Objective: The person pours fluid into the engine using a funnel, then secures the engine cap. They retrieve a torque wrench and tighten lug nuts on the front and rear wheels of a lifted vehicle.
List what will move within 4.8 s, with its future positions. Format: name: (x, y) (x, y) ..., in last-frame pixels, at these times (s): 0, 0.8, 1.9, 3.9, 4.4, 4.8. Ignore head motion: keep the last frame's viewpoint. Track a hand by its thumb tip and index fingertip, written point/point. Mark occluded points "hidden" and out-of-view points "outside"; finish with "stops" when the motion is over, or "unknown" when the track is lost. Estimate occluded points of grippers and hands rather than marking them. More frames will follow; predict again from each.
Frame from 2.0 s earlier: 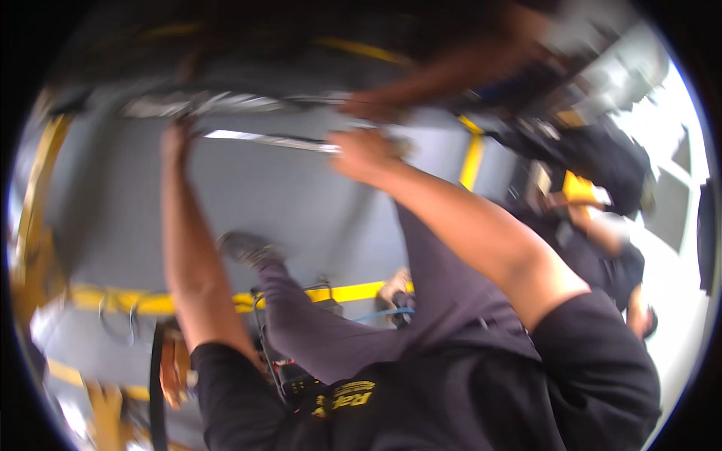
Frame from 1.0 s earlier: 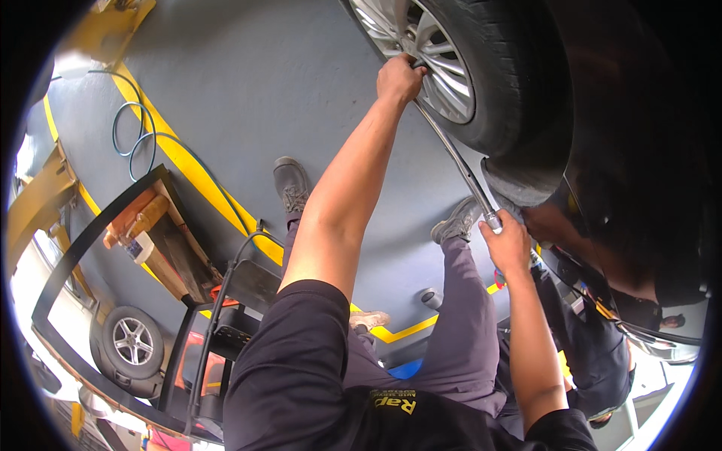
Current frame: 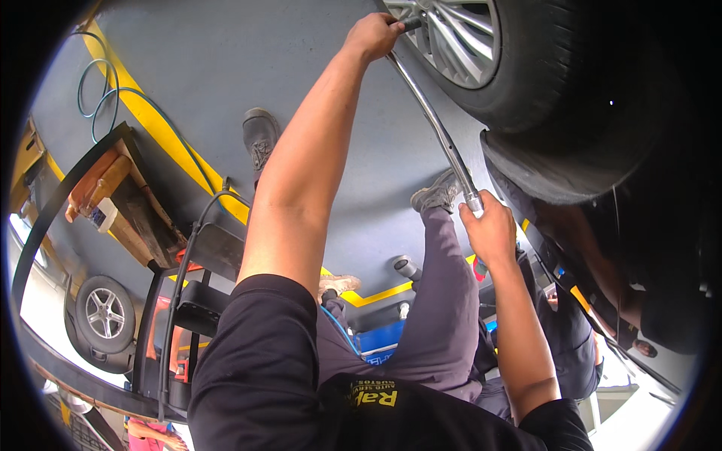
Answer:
long chrome torque wrench: (447, 144) (446, 128) (446, 108) (444, 105) (409, 101) (298, 124)
left hand: (405, 23)/(398, 20) (421, 27)/(410, 20) (406, 4)/outside outside (269, 265)/(273, 262) (296, 331)/(305, 318)
right hand: (465, 206)/(477, 208) (459, 175)/(469, 176) (459, 162)/(474, 169) (457, 145)/(468, 149) (448, 159)/(457, 146) (336, 170)/(354, 172)

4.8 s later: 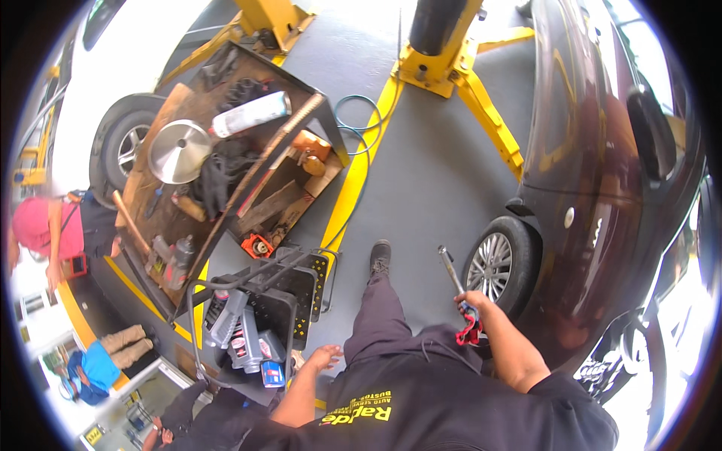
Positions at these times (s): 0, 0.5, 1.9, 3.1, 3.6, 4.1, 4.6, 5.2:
long chrome torque wrench: (457, 284) (475, 134) outside outside outside outside outside (521, 3)
left hand: (338, 346)/(339, 346) (347, 286)/(349, 288) (280, 34)/(283, 41) outside outside outside stops
right hand: (455, 299)/(457, 302) (476, 150)/(482, 155) outside outside outside outside outside/(527, 1) (519, 7)/(521, 10)

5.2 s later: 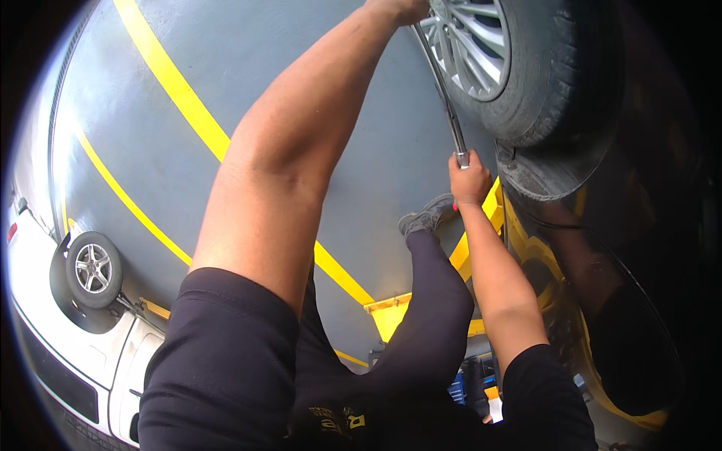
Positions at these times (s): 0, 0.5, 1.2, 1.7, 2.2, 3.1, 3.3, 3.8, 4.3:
long chrome torque wrench: (449, 108) (449, 109) (452, 130) (478, 154) (468, 146) (460, 159) (474, 151) (465, 142) (465, 146)
left hand: (425, 4)/outside outside (422, 9)/(413, 4) (450, 32)/(436, 19) (433, 33)/(433, 22) (427, 35)/(418, 38) (435, 36)/(423, 31) (435, 47)/(432, 35) (437, 39)/(426, 29)
right hand: (455, 154)/(464, 160) (457, 154)/(466, 160) (467, 194)/(478, 199) (486, 223)/(498, 225) (477, 202)/(487, 206) (477, 223)/(488, 226) (486, 214)/(499, 214) (477, 199)/(490, 201) (475, 200)/(486, 204)

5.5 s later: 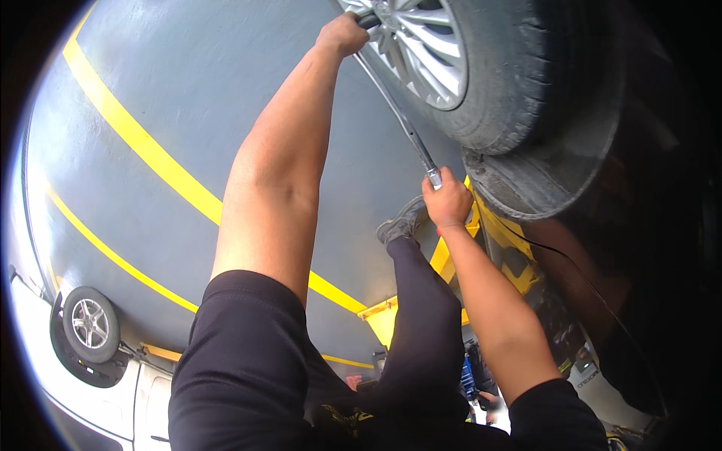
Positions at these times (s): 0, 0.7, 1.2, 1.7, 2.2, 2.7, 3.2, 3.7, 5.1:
long chrome torque wrench: (406, 126) (402, 133) (414, 116) (410, 119) (407, 120) (436, 139) (430, 140) (430, 140) (430, 157)
left hand: (360, 34)/(359, 21) (345, 14)/(339, 23) (365, 4)/(349, 3) (350, 13)/(346, 3) (354, 6)/(341, 8) (374, 7)/(355, 4) (374, 17)/(362, 10) (374, 12)/(361, 8) (385, 44)/(378, 30)
right hand: (427, 177)/(439, 177) (429, 193)/(443, 193) (437, 183)/(453, 180) (435, 173)/(447, 177) (437, 193)/(452, 186) (472, 239)/(491, 235) (454, 206)/(469, 208) (454, 205)/(470, 206) (448, 212)/(459, 213)

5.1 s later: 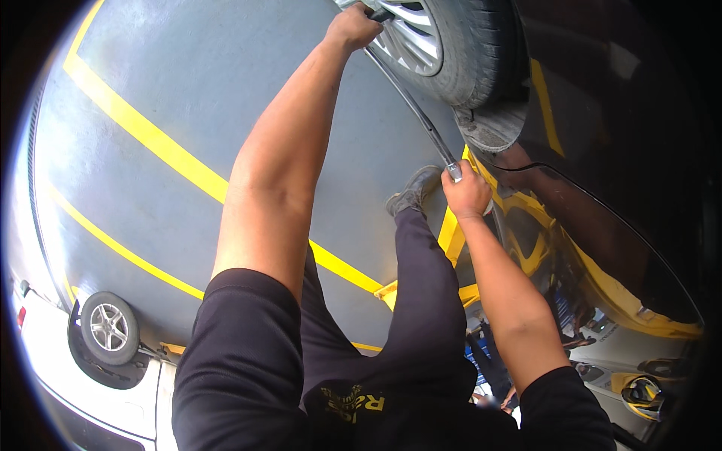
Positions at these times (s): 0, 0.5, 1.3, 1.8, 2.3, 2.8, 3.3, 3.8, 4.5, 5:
long chrome torque wrench: (425, 121) (423, 131) (418, 117) (416, 118) (412, 97) (407, 98) (405, 102) (407, 83) (401, 86) (406, 106)
left hand: (373, 27)/(366, 15) (366, 31)/(358, 33) (377, 30)/(366, 22) (376, 25)/(366, 22) (358, 12)/(346, 6) (353, 20)/(352, 13) (351, 10)/(343, 13) outside (354, 2)/outside outside/(343, 4)
right hand: (448, 170)/(458, 171) (454, 188)/(465, 184) (436, 160)/(445, 161) (435, 161)/(445, 162) (436, 148)/(451, 147) (432, 143)/(443, 145) (432, 149)/(443, 149) (432, 134)/(449, 135) (421, 125)/(431, 126) (432, 168)/(447, 170)

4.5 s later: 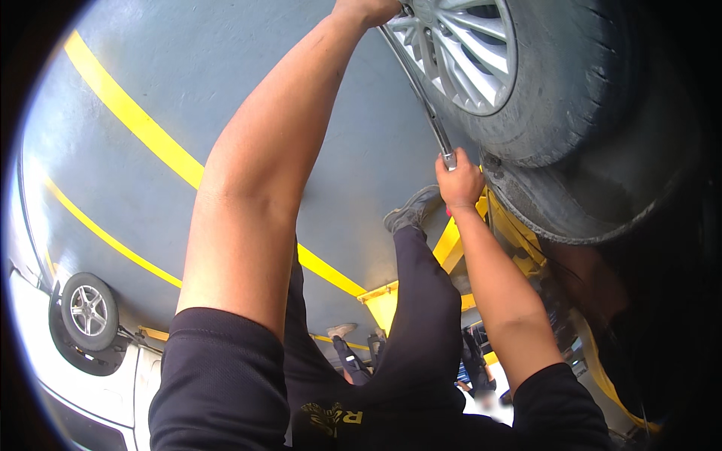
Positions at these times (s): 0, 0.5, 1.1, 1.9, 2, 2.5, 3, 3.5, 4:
long chrome torque wrench: (430, 112) (440, 147) (446, 134) (457, 174) (470, 177) (456, 157) (458, 166) (463, 161) (449, 152)
left hand: (397, 3)/outside outside/(384, 3) (405, 5)/outside (414, 26)/(399, 18) (425, 26)/(408, 15) (424, 36)/(411, 17) (402, 22)/(392, 28) (426, 39)/(408, 21) (411, 40)/(401, 37)
right hand: (442, 156)/(452, 158) (455, 222)/(469, 224) (458, 191)/(469, 192) (474, 250)/(486, 249) (485, 255)/(496, 251) (467, 214)/(479, 210) (473, 240)/(484, 237) (476, 228)/(489, 222) (463, 205)/(475, 197)

